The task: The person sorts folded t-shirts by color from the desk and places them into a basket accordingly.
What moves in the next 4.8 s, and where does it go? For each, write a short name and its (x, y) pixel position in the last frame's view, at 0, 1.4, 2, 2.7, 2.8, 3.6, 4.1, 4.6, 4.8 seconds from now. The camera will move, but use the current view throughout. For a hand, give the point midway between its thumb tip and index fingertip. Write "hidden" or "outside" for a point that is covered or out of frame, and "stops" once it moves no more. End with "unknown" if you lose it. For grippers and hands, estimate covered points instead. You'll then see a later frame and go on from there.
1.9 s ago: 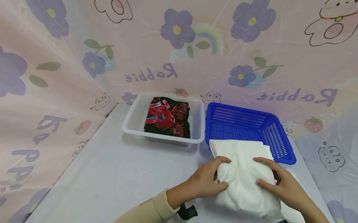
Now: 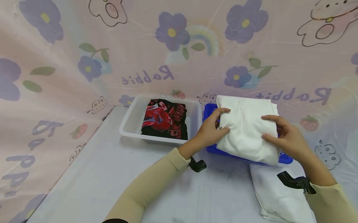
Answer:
folded white t-shirt: (247, 129) (244, 126) (241, 130) (237, 136) stops
left hand: (233, 119) (232, 121) (230, 127) (226, 136) (226, 137) (227, 135) (230, 126) (251, 134) (260, 145)
right hand: (265, 127) (258, 124) (255, 130) (251, 137) (251, 138) (252, 139) (263, 133) (276, 137) (281, 143)

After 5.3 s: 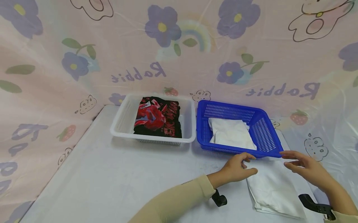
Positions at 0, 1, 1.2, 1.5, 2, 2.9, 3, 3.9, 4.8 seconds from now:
folded white t-shirt: (273, 186) (273, 186) (273, 186) (269, 185) (267, 189) (262, 188) (262, 188) (258, 184) (254, 155)
left hand: (260, 167) (253, 171) (254, 172) (257, 175) (262, 180) (255, 182) (254, 183) (249, 176) (240, 145)
right hand: (285, 160) (282, 178) (282, 178) (280, 178) (278, 183) (275, 182) (274, 183) (273, 180) (266, 154)

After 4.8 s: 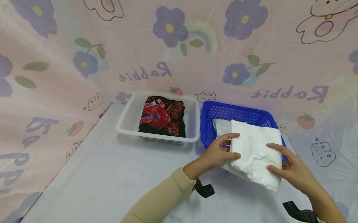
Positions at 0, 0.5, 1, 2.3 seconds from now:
folded white t-shirt: (255, 153) (247, 136) (244, 125) (235, 132)
left hand: (243, 146) (237, 132) (234, 122) (228, 130)
right hand: (270, 156) (263, 140) (260, 126) (250, 131)

